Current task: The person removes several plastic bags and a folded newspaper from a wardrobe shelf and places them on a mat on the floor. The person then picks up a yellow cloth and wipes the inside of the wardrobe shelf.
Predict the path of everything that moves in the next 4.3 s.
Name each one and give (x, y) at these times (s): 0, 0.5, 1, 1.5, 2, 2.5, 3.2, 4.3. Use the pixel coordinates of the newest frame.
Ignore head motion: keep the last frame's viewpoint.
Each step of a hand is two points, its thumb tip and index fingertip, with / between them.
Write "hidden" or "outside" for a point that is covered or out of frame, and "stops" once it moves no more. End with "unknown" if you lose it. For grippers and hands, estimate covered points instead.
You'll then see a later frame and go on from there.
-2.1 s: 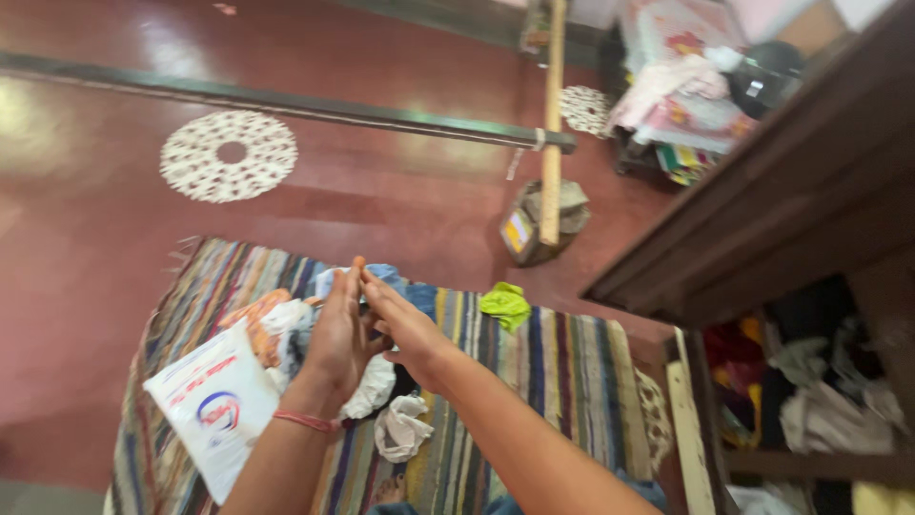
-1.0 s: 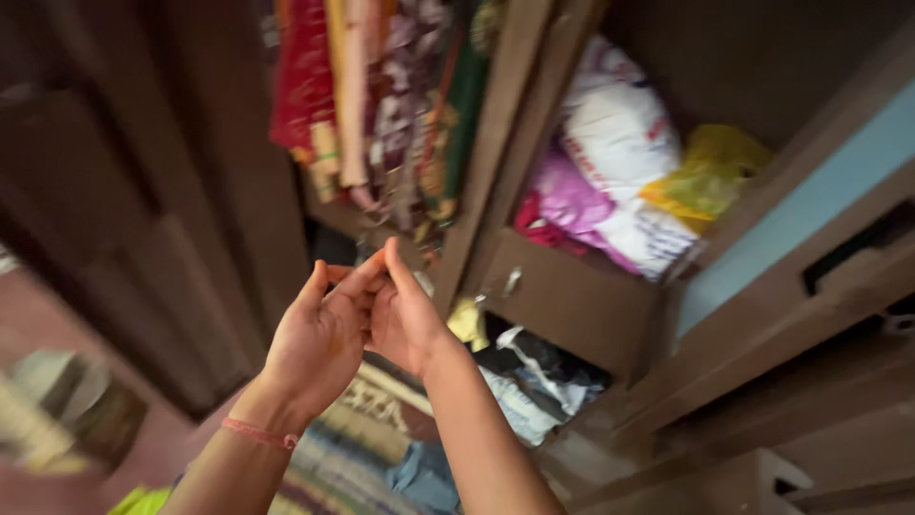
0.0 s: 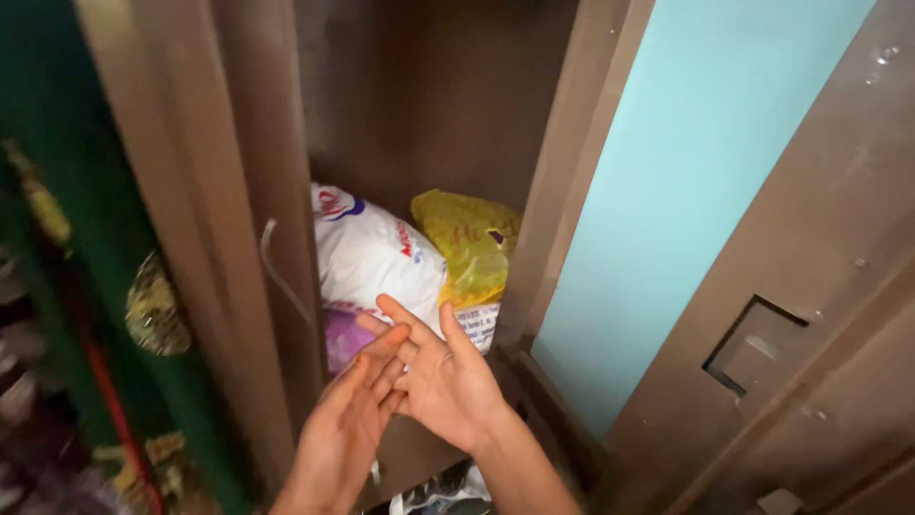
large white Midas plastic bag: (372, 257) (372, 257) (372, 257) (346, 245) (346, 243) (333, 243) (322, 239) (387, 165)
left hand: (361, 357)/(406, 334) (415, 267)/(367, 227) (403, 270)/(370, 234) (393, 295)/(360, 255) (394, 299)/(362, 256) (392, 301)/(389, 240) (376, 292)/(383, 236) (338, 237)/(300, 223)
right hand: (451, 304)/(379, 302) (404, 252)/(424, 216) (402, 281)/(403, 227) (310, 240)/(306, 162) (321, 225)/(312, 193) (401, 311)/(434, 256) (399, 295)/(388, 223) (439, 253)/(446, 232)

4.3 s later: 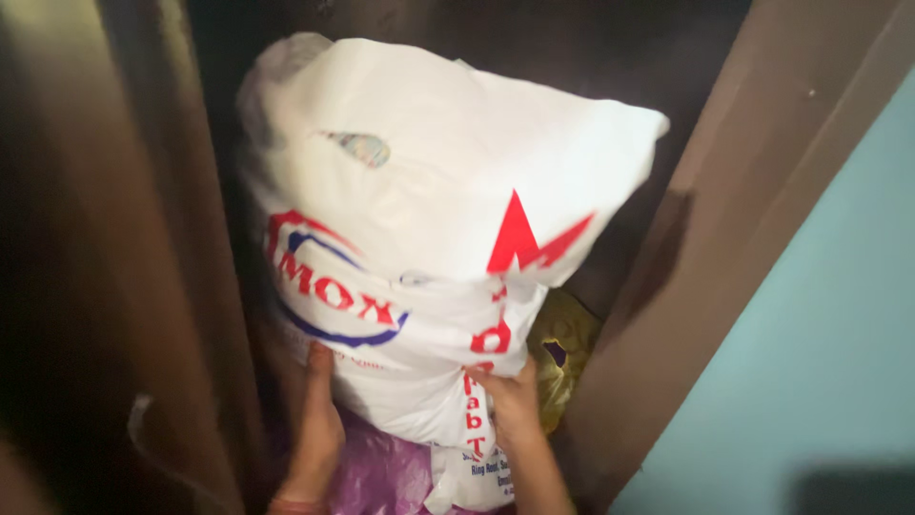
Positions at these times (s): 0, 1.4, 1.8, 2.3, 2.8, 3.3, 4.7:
large white Midas plastic bag: (422, 236) outside hidden hidden hidden hidden hidden
left hand: (321, 353)/(281, 320) outside unknown
right hand: (470, 369)/(485, 337) outside unknown

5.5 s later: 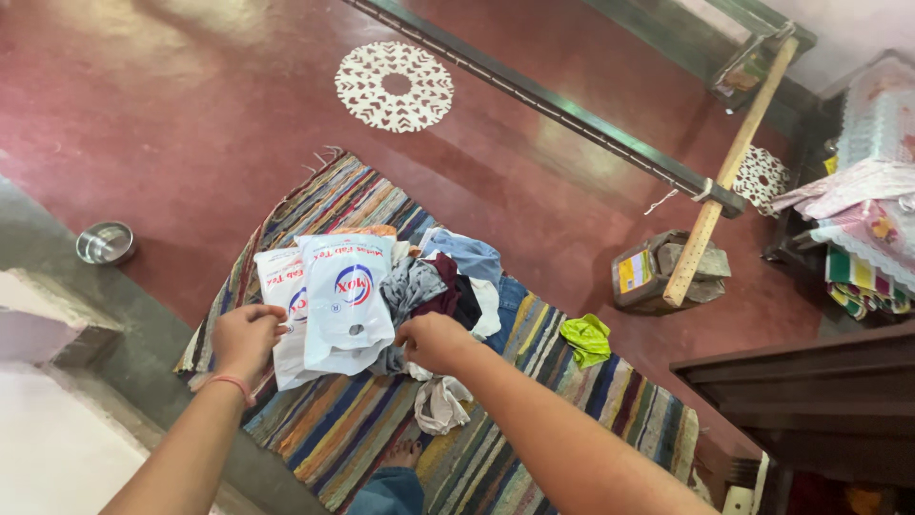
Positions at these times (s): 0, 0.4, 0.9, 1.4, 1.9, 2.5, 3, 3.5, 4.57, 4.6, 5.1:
left hand: (273, 319)/(286, 315) (386, 320)/(419, 285) (517, 345)/(526, 332) (897, 473)/(905, 462) outside outside outside outside outside outside unknown
right hand: (409, 354)/(400, 346) (421, 339)/(385, 299) (517, 383)/(507, 341) (893, 483)/(896, 476) outside outside outside outside unknown

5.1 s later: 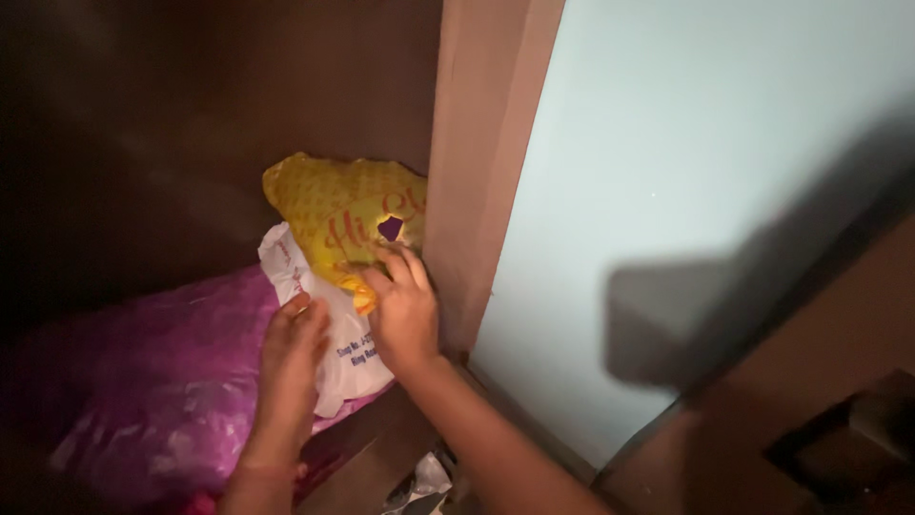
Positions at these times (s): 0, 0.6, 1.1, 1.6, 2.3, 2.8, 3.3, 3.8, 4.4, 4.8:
yellow patterned plastic bag: (350, 222) (351, 229) (344, 235) (330, 247) (278, 260) (280, 332) (279, 501) outside hidden hidden
left hand: (315, 304)/(312, 294) (335, 240)/(341, 245) (312, 236)/(324, 238) (275, 254)/(295, 263) (245, 327)/(240, 302) (305, 467)/(234, 428) outside outside unknown
right hand: (378, 297)/(355, 264) (367, 315)/(338, 297) (336, 355)/(345, 311) (387, 317)/(394, 292) (366, 311)/(346, 301) (390, 396)/(347, 372) outside outside outside unknown

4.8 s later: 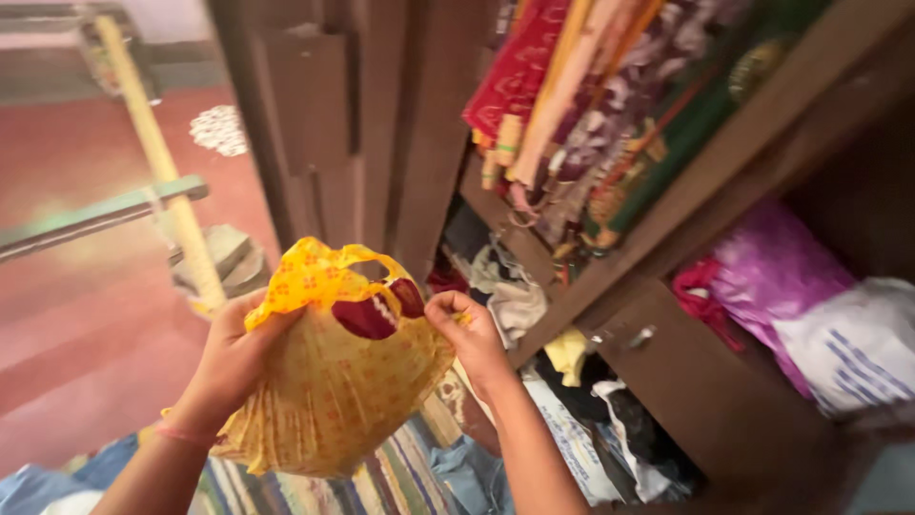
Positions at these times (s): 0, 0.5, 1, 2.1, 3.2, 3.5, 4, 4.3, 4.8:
yellow patterned plastic bag: (336, 365) outside outside outside hidden hidden hidden hidden hidden
left hand: (295, 305)/(315, 299) outside outside outside outside outside outside outside outside
right hand: (431, 304)/(429, 297) (200, 391)/(208, 382) outside outside outside outside outside outside outside

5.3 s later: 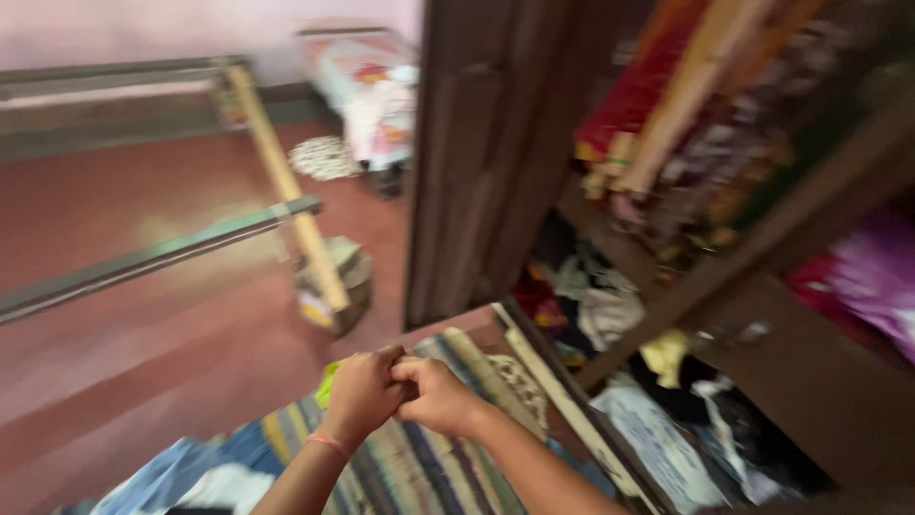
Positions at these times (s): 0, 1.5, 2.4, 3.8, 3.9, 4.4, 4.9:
left hand: (411, 382)/(402, 369) (900, 261)/outside outside outside outside outside outside
right hand: (396, 410)/(384, 391) outside outside outside outside outside outside

